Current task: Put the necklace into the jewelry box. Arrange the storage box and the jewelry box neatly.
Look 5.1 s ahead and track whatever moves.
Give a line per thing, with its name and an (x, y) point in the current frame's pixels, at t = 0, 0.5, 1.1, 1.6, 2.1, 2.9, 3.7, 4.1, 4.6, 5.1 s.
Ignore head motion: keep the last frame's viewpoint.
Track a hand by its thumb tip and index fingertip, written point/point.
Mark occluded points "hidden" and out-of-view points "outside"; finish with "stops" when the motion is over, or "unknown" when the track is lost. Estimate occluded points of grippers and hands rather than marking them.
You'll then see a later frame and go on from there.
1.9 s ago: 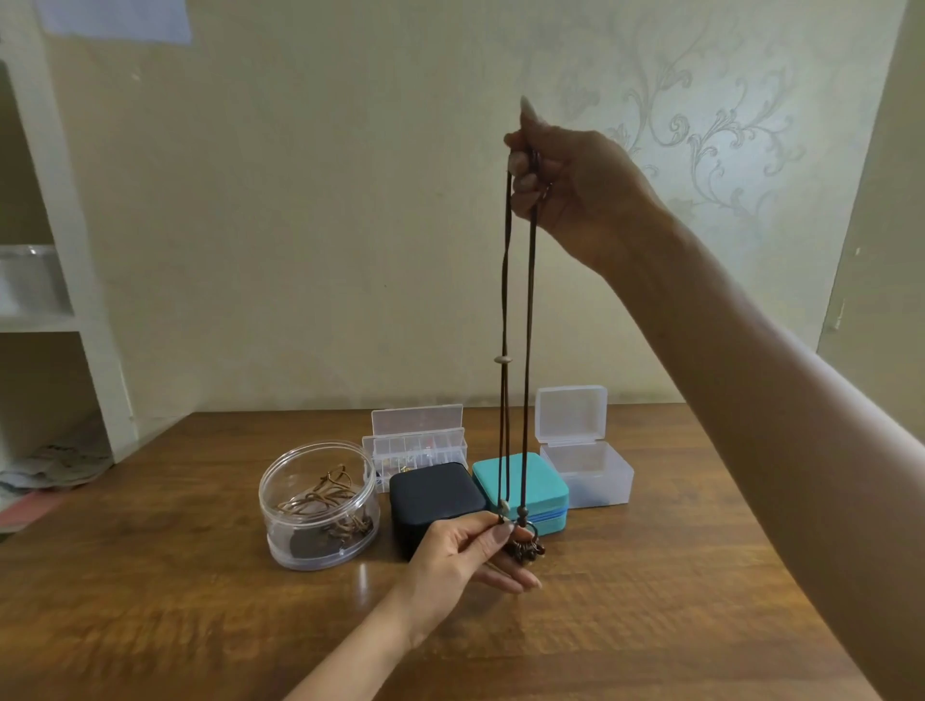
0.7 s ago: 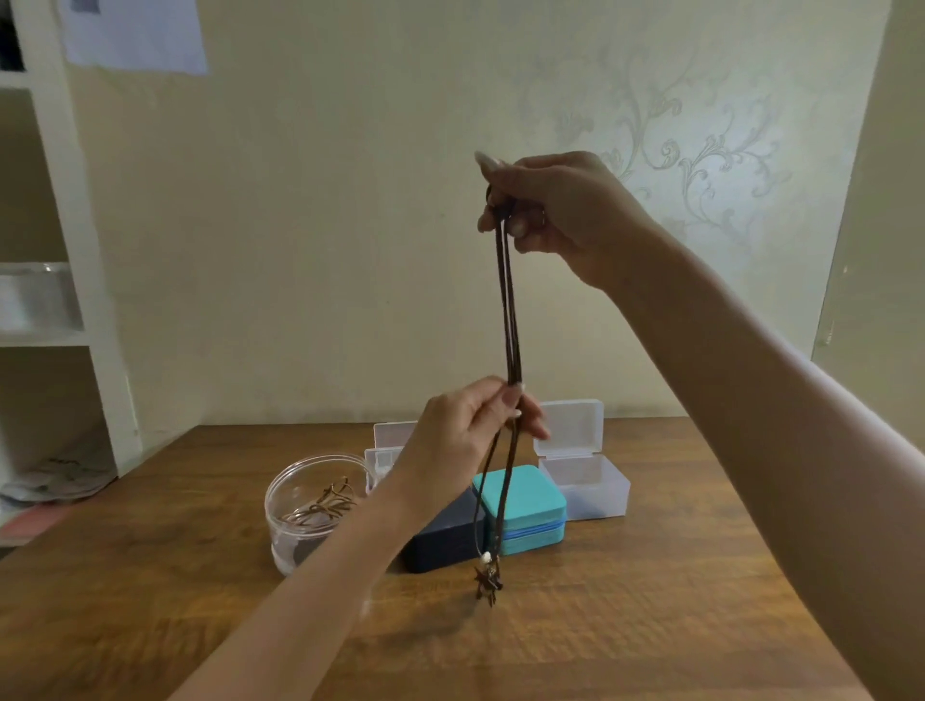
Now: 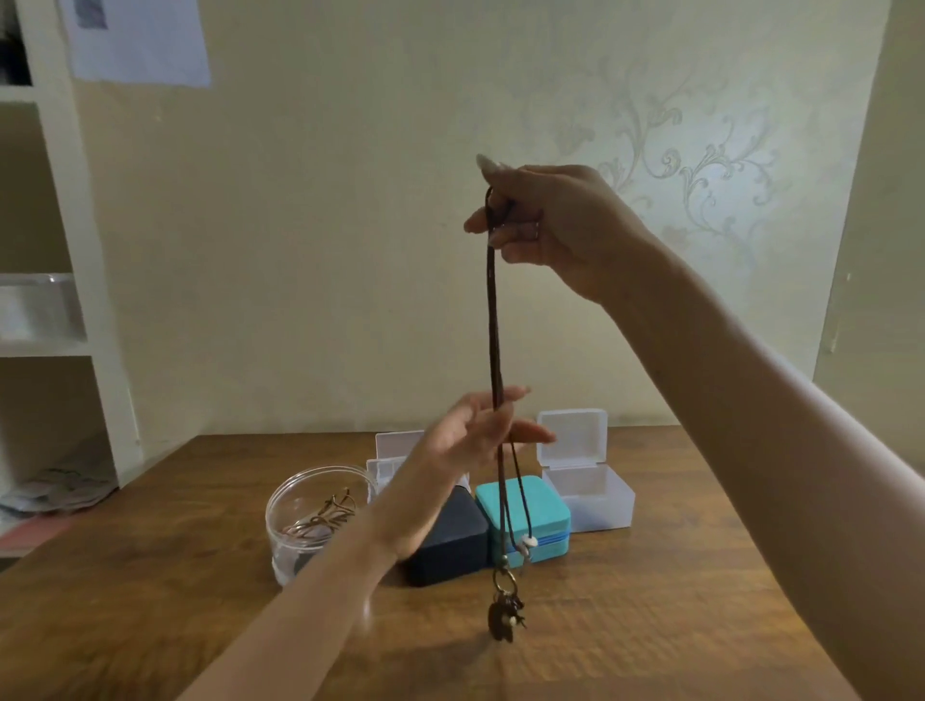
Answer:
brown cord necklace with leaf pendant: (499, 419) (441, 438) (455, 477) (471, 483) (466, 450) (345, 421) (318, 512) (249, 503) hidden hidden
round clear plastic jar: (318, 523) (318, 523) (318, 523) (318, 523) (318, 523) (318, 523) (295, 523) (235, 512) (272, 544) (287, 553)
round clear plastic lid: (331, 575) (331, 575) (331, 575) (331, 575) (331, 575) (331, 575) (331, 575) (317, 560) (303, 476) (299, 505)
left hand: (542, 423)/(540, 401) (473, 320)/(479, 364) (516, 364)/(504, 399) (515, 382)/(499, 410) (448, 366)/(444, 394) (280, 482)/(273, 471) (263, 489)/(278, 503) (194, 482)/(198, 479) (227, 496)/(239, 514) (255, 497)/(259, 490)
right hand: (476, 162)/(492, 201) (499, 384)/(477, 394) (442, 473)/(425, 470) (448, 477)/(445, 506) (453, 464)/(451, 485) (333, 386)/(313, 387) (320, 424)/(318, 427) (302, 624)/(320, 591) (347, 451)/(345, 457) (312, 487)/(342, 480)

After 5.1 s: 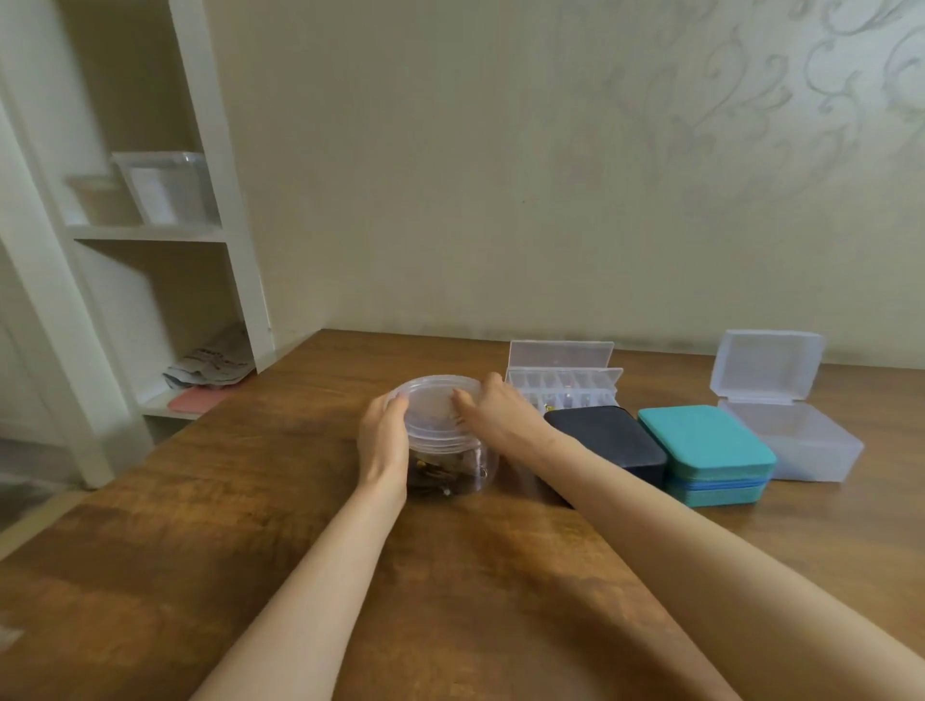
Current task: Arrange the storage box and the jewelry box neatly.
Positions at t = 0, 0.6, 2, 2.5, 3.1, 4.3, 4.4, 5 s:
round clear plastic jar: (445, 455) (450, 464) (480, 458) stops
round clear plastic lid: (438, 406) (441, 413) (461, 412) stops
black zippered jewelry box: (611, 445) (611, 445) (616, 483) (662, 556) (682, 576) (666, 556) (638, 526) (664, 556)
left hand: (399, 393)/(398, 387) (434, 385)/(396, 385) (578, 380)/(615, 405) (640, 450)/(619, 489) (684, 646)/(664, 492) (652, 621)/(641, 487) (641, 588)/(618, 468) (676, 629)/(702, 470)
right hand: (455, 389)/(480, 386) (414, 423)/(430, 374) (626, 540)/(583, 418) (688, 628)/(618, 478) (710, 481)/(663, 490) (722, 521)/(705, 538) (721, 541)/(713, 570) (706, 557)/(708, 576)

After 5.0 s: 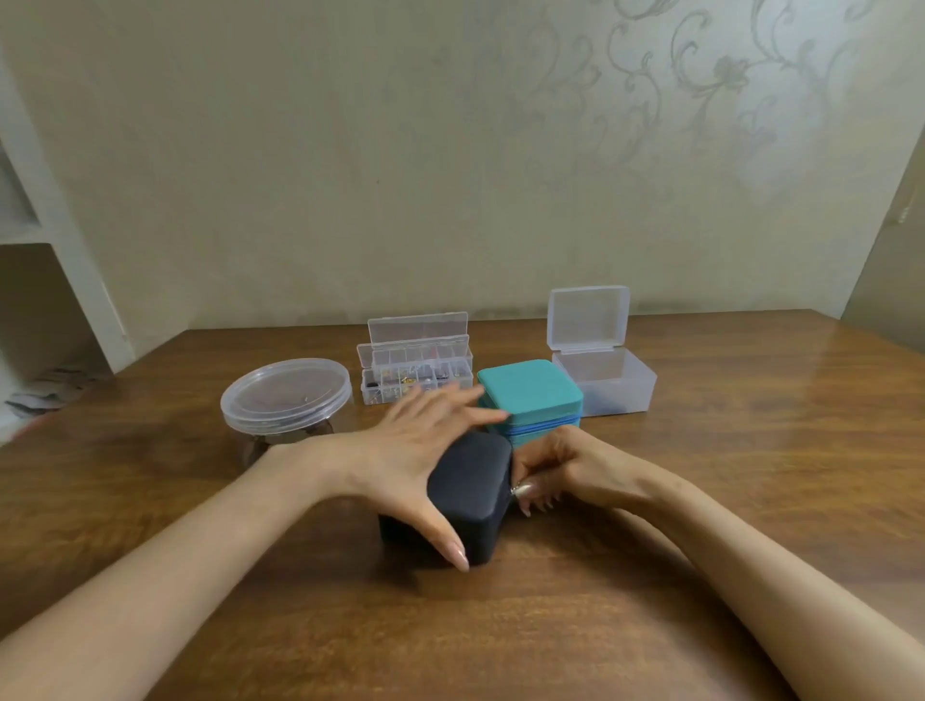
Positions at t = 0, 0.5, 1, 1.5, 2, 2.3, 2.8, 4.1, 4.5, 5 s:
black zippered jewelry box: (457, 491) (451, 468) (442, 466) (410, 454) (408, 442) (376, 442) stops
turquoise zippered jewelry box: (530, 399) (530, 399) (530, 399) (530, 399) (521, 418) (551, 476) (555, 480) (552, 447) (557, 468) (577, 497)
left hand: (468, 553)/(505, 412) (517, 454)/(456, 394) (510, 425)/(431, 389) (440, 501)/(450, 396) (372, 438)/(471, 425) (456, 424)/(508, 391) (555, 475)/(527, 414) (594, 503)/(528, 393) (596, 520)/(576, 402) (617, 526)/(585, 418)
right hand: (516, 489)/(516, 505) (513, 465)/(516, 484) (466, 499)/(481, 521) (519, 391)/(530, 380) (528, 456)/(509, 380) (578, 524)/(535, 436) (577, 526)/(539, 421) (624, 447)/(612, 450) (606, 458)/(598, 462) (605, 445)/(603, 453)

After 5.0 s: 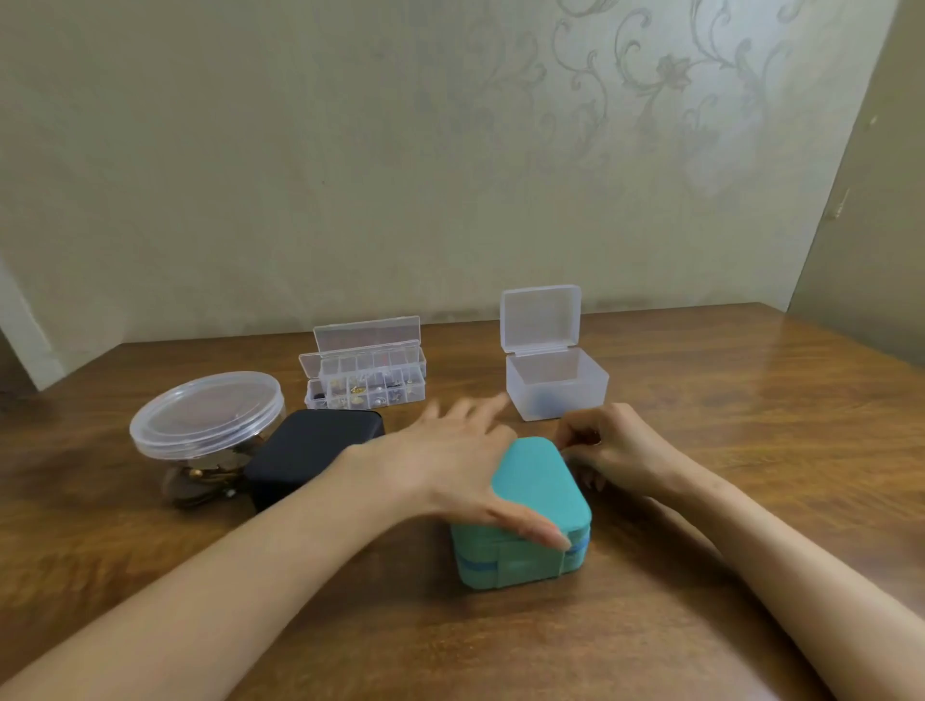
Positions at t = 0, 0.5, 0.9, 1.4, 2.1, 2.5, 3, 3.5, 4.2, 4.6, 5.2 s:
turquoise zippered jewelry box: (522, 509) (494, 484) (483, 490) (411, 466) (429, 463) stops
frosted plastic box with hinged lid: (554, 376) (554, 376) (554, 376) (554, 376) (585, 393) (571, 402) (551, 389) stops
clear compartment organizer box: (364, 386) (364, 386) (364, 386) (364, 386) (364, 386) (364, 386) (375, 387) (364, 392) (364, 392) (382, 394) (419, 350)
clear compartment organizer box: (369, 353) (369, 353) (369, 353) (369, 353) (369, 353) (369, 353) (369, 353) (360, 357) (371, 365) (421, 384) (421, 384)
left hand: (558, 540)/(532, 425) (559, 472)/(506, 409) (566, 487)/(535, 406) (479, 427)/(463, 392) (546, 327)/(553, 352) (557, 408)/(553, 357) (361, 377)/(357, 394) (345, 354)/(351, 347) (301, 373)/(340, 373) (364, 415)/(357, 387) (408, 367)/(401, 327)
right hand: (554, 451)/(551, 460) (563, 490)/(570, 491) (544, 458)/(545, 463) (575, 418)/(587, 366) (573, 432)/(644, 312) (578, 420)/(575, 357) (435, 343)/(431, 333) (366, 339)/(389, 368) (391, 362)/(418, 376) (403, 404)/(393, 367) (446, 365)/(422, 326)

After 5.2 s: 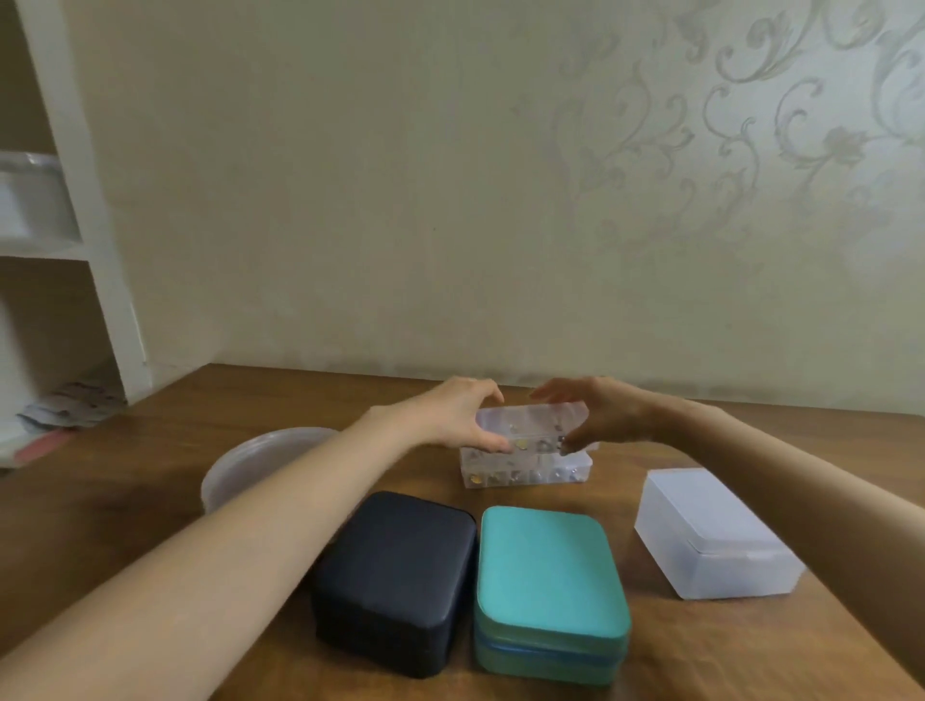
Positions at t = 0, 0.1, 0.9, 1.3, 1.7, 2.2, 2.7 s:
round clear plastic jar: (246, 499) (246, 499) (246, 499) (246, 499) (246, 499) (351, 505) (365, 506)
round clear plastic lid: (266, 464) (266, 464) (266, 464) (266, 464) (266, 464) (350, 453) (367, 460)
black zippered jewelry box: (395, 578) (395, 578) (411, 547) (462, 480) (480, 500) stops
turquoise zippered jewelry box: (549, 591) (549, 591) (545, 580) (580, 479) (600, 507) stops
frosted plastic box with hinged lid: (714, 533) (714, 533) (714, 533) (714, 533) (714, 533) (685, 500) (745, 518)
clear compartment organizer box: (529, 428) (524, 438) (599, 412) (674, 585) (585, 621) stops
clear compartment organizer box: (526, 465) (526, 465) (596, 453) (677, 658) (584, 683) stops
left hand: (514, 446)/(506, 395) (513, 460)/(504, 413) (497, 645)/(524, 541) (555, 508)/(552, 460) (498, 480)/(482, 373) (376, 534)/(354, 420) (459, 602)/(437, 515)
right hand: (556, 449)/(529, 398) (558, 462)/(524, 415) (649, 468)/(608, 391) (755, 677)/(674, 535) (679, 674)/(621, 492) (680, 539)/(674, 449) outside/(666, 501)

